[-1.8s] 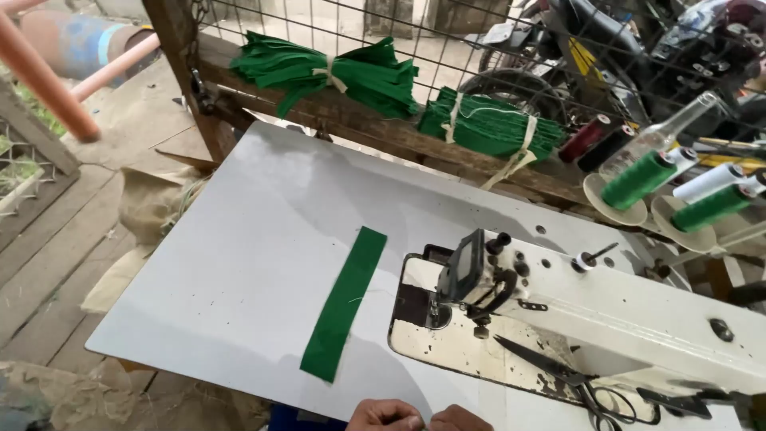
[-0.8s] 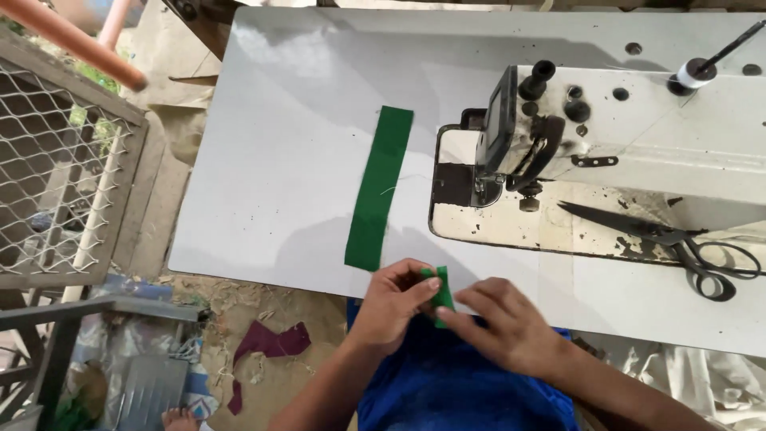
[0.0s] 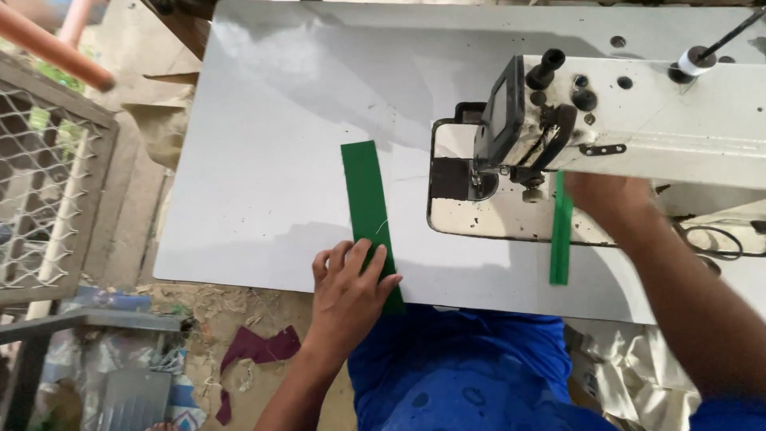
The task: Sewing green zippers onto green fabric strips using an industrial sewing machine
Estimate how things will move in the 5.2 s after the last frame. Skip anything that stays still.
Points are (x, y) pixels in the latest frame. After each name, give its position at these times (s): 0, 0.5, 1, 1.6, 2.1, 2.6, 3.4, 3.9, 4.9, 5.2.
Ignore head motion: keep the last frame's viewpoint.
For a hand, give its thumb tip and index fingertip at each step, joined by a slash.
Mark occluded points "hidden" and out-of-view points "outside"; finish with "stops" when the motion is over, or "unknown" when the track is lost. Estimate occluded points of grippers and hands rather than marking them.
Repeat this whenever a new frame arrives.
dark green fabric strip: (371, 225) (385, 243) (384, 256) (383, 270) (419, 289) (442, 297) (454, 304) (464, 303) (460, 313) (444, 307)
left hand: (400, 276)/(380, 249) (372, 181)/(366, 164) (367, 216)/(364, 203) (378, 232)/(378, 219) (431, 281)/(430, 258) (451, 284)/(452, 276) (461, 297)/(470, 297) (477, 298)/(484, 288) (481, 322)/(485, 309) (470, 305)/(479, 299)
right hand: (531, 227)/(524, 217) (397, 210)/(390, 199) (385, 213)/(388, 202) (398, 233)/(398, 230) (444, 271)/(442, 275) (465, 281)/(463, 283) (477, 298)/(477, 297) (480, 301)/(483, 301) (478, 324)/(493, 299) (463, 308)/(492, 285)

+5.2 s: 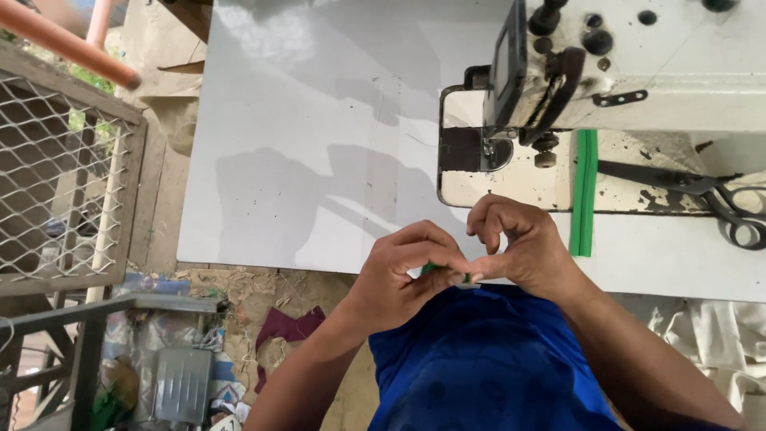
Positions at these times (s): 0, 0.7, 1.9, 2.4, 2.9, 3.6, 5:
dark green fabric strip: (445, 274) (437, 278) (391, 223) (417, 230) (407, 186) (406, 174) (405, 189)
bright green zipper: (585, 177) (585, 177) (585, 177) (585, 177) (585, 177) (585, 177) (492, 236)
left hand: (465, 268)/(473, 261) (429, 238)/(431, 240) (436, 158)/(438, 143) (482, 185)/(488, 172) (498, 172)/(527, 157) (485, 177)/(470, 182) (508, 215)/(492, 174)
right hand: (462, 273)/(494, 249) (439, 247)/(445, 242) (400, 221)/(401, 241) (500, 216)/(495, 207) (492, 224)/(499, 198) (483, 218)/(495, 184) (463, 290)/(470, 263)

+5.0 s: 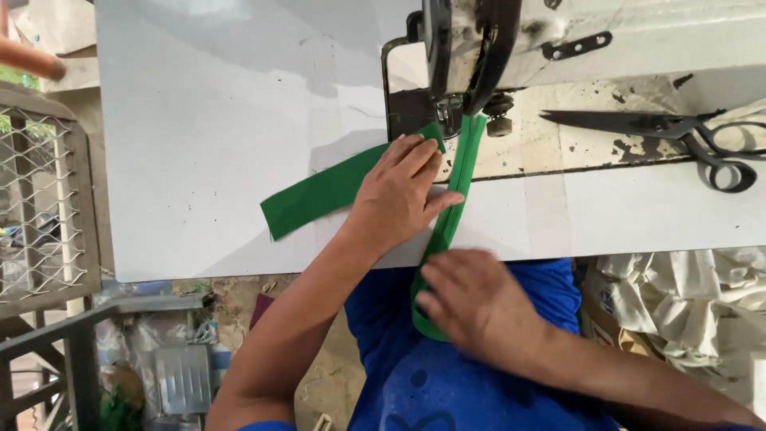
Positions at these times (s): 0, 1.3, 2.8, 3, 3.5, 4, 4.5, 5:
dark green fabric strip: (347, 182) (346, 182) (351, 178) (351, 172) (346, 153) (345, 153) (339, 154) (335, 141)
bright green zipper: (446, 224) (478, 239) (505, 231) (503, 229) (495, 224) (488, 222) (488, 217) (492, 208)
left hand: (463, 197)/(441, 153) (447, 156)/(438, 151) (440, 166)/(443, 163) (449, 181)/(446, 150) (442, 179)/(442, 149) (445, 178)/(443, 143) (448, 177)/(441, 141) (435, 161)/(436, 126)
right hand: (419, 289)/(424, 258) (463, 211)/(455, 186) (477, 194)/(463, 175) (477, 190)/(461, 163) (470, 187)/(457, 157) (452, 193)/(452, 142) (447, 188)/(450, 143) (458, 181)/(452, 136)

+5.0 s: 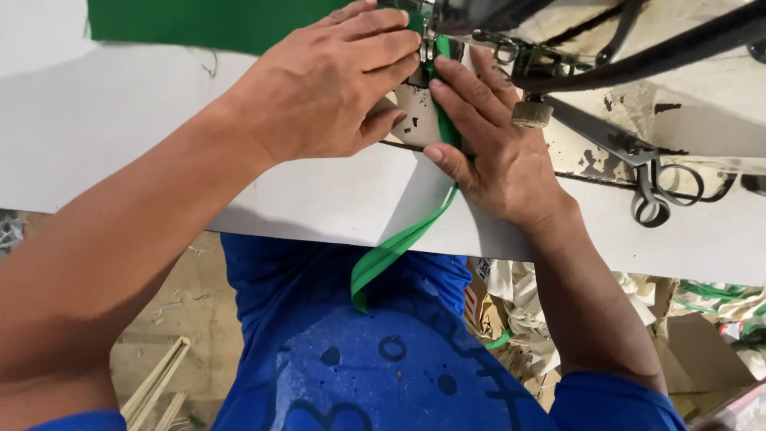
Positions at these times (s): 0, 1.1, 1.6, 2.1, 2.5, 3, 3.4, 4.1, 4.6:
dark green fabric strip: (251, 20) (268, 9) (262, 1) (261, 1) (271, 8) (261, 20) (319, 109) (323, 145) (327, 124)
bright green zipper: (452, 192) (466, 182) (466, 182) (466, 182) (466, 182) (470, 205) (429, 203) (422, 201) (407, 192)
left hand: (401, 108)/(417, 57) (406, 99)/(419, 51) (402, 86)/(413, 57) (401, 75)/(420, 52) (383, 56)/(416, 48) (388, 60)/(391, 54) (403, 69)/(399, 78) (392, 55)/(415, 63) (430, 104)/(425, 71)

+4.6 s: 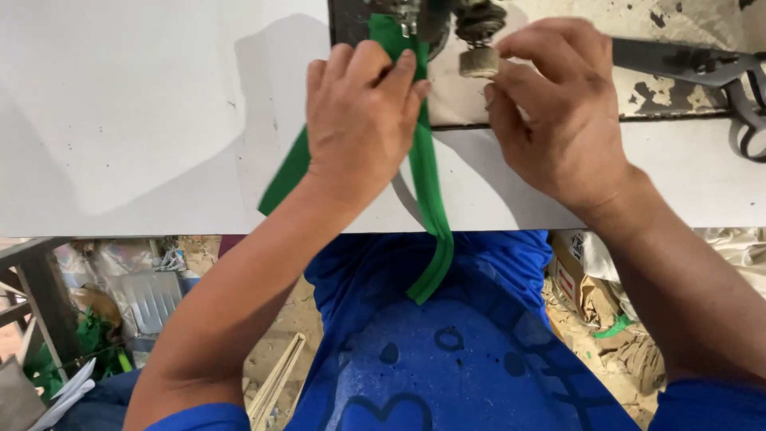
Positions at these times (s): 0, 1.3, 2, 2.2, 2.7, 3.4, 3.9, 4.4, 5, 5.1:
dark green fabric strip: (329, 126) (344, 123) (331, 121) (332, 122) (330, 119) (331, 121) (331, 121) (338, 112) (327, 115) (326, 117)
large black scissors: (724, 68) (724, 68) (660, 70) (640, 71) (641, 44) (642, 40) (627, 62) (611, 96) (616, 102) (615, 105)
left hand: (423, 82)/(408, 52) (412, 73)/(414, 53) (440, 76)/(416, 61) (445, 73)/(415, 63) (438, 74)/(415, 58) (445, 71)/(417, 54) (438, 74)/(419, 57) (437, 77)/(420, 41) (433, 80)/(418, 44) (431, 80)/(418, 41)
right hand: (489, 82)/(493, 85) (423, 130)/(426, 69) (605, 45)/(613, 76) (555, 49)/(574, 66) (482, 47)/(513, 62) (484, 50)/(519, 66) (503, 61)/(509, 70) (488, 64)/(496, 20) (493, 61)/(498, 28) (483, 64)/(492, 44)

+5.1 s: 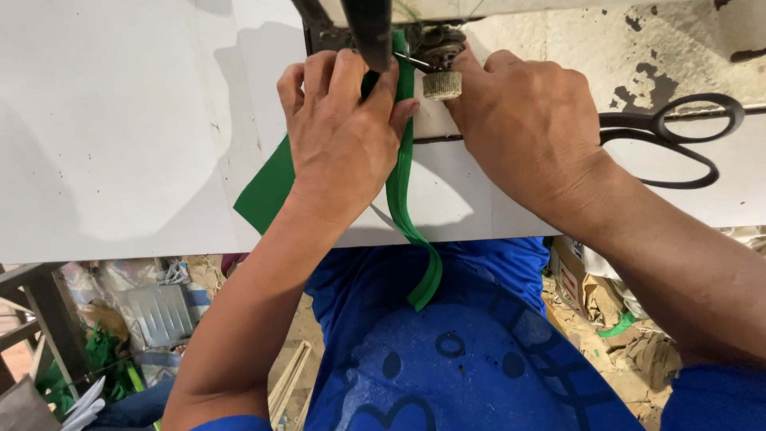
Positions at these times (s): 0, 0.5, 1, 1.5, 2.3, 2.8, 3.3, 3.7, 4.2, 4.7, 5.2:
dark green fabric strip: (305, 140) (315, 141) (322, 143) (324, 145) (303, 146) (304, 149) (289, 129) (293, 124) (291, 134) stops
bright green zipper: (399, 183) (396, 184) (399, 185) (402, 188) (386, 194) (372, 192) (363, 190) (363, 194) (364, 197) (377, 197) (383, 192)
large black scissors: (586, 120) (599, 105) (587, 117) (634, 99) (630, 61) stops
left hand: (407, 99)/(391, 63) (403, 100)/(390, 60) (401, 99)/(395, 62) (389, 94)/(391, 70) (379, 100)/(375, 71) (370, 117)/(376, 96) (360, 103)/(358, 118) (379, 122)/(377, 109) (385, 121)/(389, 100) (388, 110)/(385, 108) (389, 111)/(386, 105)
right hand: (458, 81)/(465, 62) (469, 72)/(469, 61) (455, 78)/(463, 64) (500, 34)/(533, 17) (421, 91)/(421, 85) (405, 123)/(389, 103) (404, 121)/(393, 107) (401, 126)/(394, 108) (395, 120)/(397, 110) (399, 124)/(400, 100) (399, 130)/(395, 93)

